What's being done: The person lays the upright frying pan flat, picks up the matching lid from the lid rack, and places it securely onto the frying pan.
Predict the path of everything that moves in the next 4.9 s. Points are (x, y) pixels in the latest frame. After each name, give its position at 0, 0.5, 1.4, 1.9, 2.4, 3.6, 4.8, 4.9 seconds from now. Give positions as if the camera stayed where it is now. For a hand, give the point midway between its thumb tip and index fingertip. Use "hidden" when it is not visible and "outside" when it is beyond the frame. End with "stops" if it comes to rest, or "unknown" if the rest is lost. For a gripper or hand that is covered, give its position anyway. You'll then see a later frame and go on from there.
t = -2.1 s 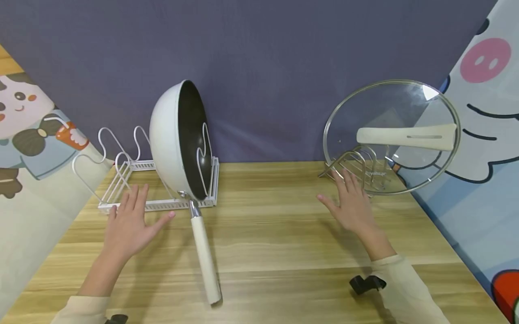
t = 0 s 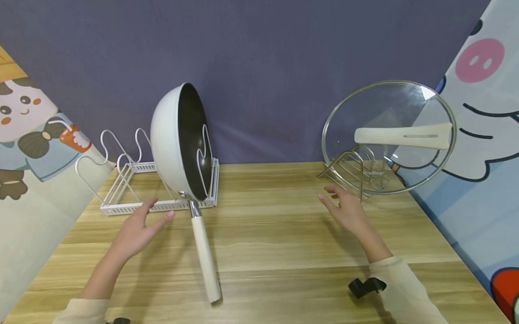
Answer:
left hand: (163, 206) (165, 206) (169, 207) (171, 208) (176, 207) (181, 208) (186, 212) (186, 212)
right hand: (326, 192) (323, 194) (321, 196) (317, 197) (313, 200) (298, 210) (289, 215) (289, 215)

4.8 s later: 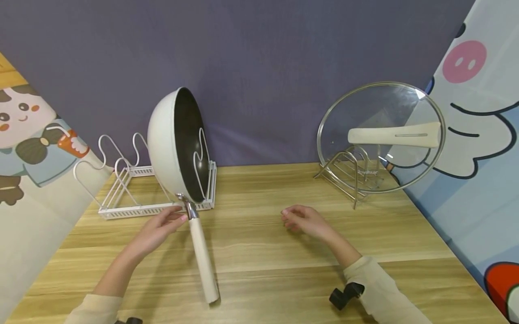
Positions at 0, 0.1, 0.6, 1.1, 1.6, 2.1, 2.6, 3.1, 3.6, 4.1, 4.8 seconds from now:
left hand: (184, 214) (184, 214) (186, 215) (186, 214) (188, 215) (188, 216) (190, 216) (191, 217) (192, 217) stops
right hand: (286, 214) (285, 215) (283, 215) (280, 216) (277, 219) (275, 223) (273, 224) (272, 225) (269, 227) (267, 229) (262, 232)

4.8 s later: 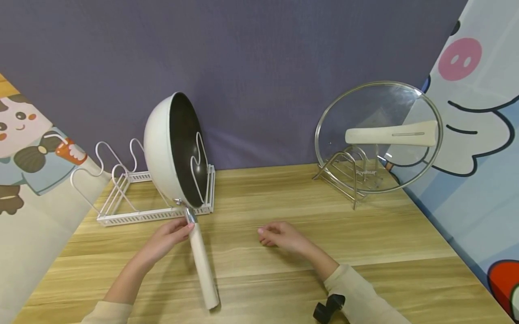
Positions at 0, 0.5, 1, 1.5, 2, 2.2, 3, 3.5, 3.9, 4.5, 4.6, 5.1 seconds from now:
right hand: (261, 234) (258, 235) (255, 236) (252, 237) (249, 239) (248, 240) (237, 248) (235, 251) (230, 254) (220, 257) (218, 257) (212, 261)

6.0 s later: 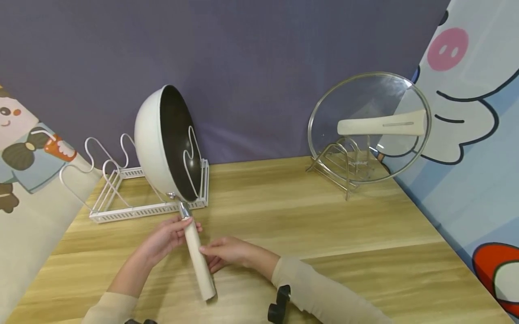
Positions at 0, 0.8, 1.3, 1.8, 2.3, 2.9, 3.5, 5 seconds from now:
white frying pan with dark interior: (169, 152) (169, 152) (169, 152) (169, 152) (169, 152) (169, 152) (169, 152) (154, 128)
right hand: (200, 257) (193, 263) (187, 263) (187, 260) (187, 261) (184, 264) (183, 265) (186, 259)

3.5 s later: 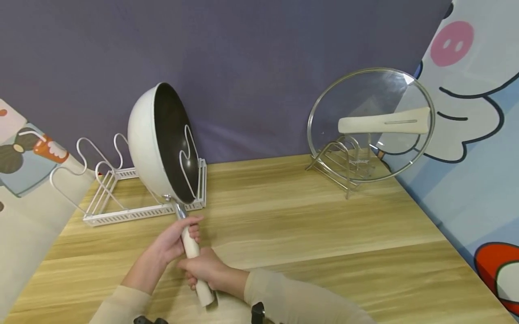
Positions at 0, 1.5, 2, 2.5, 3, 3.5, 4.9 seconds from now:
white frying pan with dark interior: (165, 151) (148, 128) (135, 116) (116, 99) (106, 88) (118, 91) (164, 96)
left hand: (200, 222) (198, 219) (194, 218) (189, 219) (192, 220) (204, 225) (237, 238)
right hand: (182, 269) (184, 264) (179, 264) (173, 264) (176, 262) (191, 260) (227, 273)

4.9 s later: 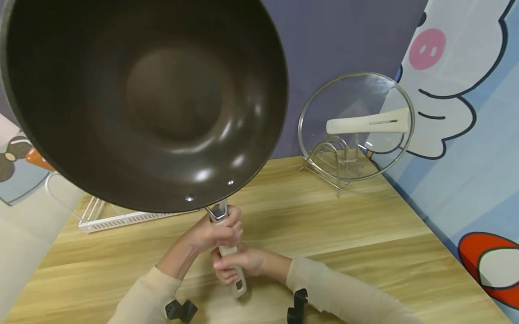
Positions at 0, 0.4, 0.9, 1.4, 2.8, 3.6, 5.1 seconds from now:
white frying pan with dark interior: (158, 101) (174, 103) (197, 108) (208, 111) (232, 111) (229, 119) (241, 120)
left hand: (230, 235) (232, 233) (250, 217) (256, 220) (262, 236) (261, 227) (263, 226)
right hand: (222, 270) (225, 270) (235, 261) (239, 266) (242, 273) (244, 271) (244, 275)

